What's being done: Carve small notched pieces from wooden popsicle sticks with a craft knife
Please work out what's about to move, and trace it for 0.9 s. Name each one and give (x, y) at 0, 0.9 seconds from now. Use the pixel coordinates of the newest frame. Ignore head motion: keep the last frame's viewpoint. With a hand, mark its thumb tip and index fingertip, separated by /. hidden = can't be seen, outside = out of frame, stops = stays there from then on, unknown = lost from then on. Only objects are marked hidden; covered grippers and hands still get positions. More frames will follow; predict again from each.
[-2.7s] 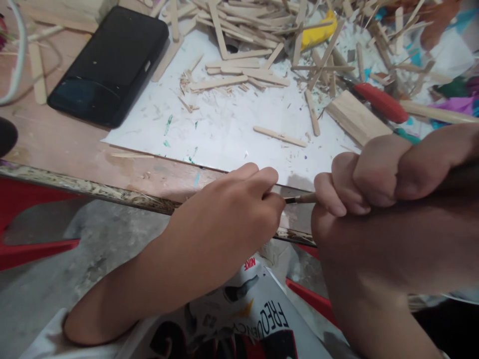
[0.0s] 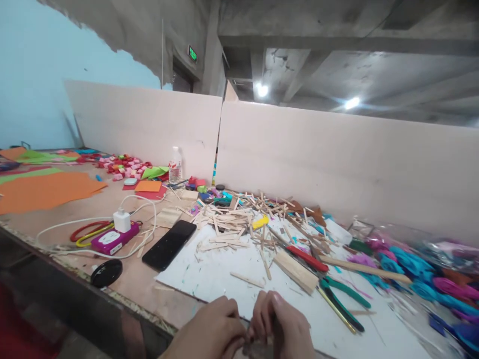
left hand: (241, 345)/(242, 350) (226, 335)/outside
right hand: (269, 297)/(260, 332) (269, 281)/(273, 328)

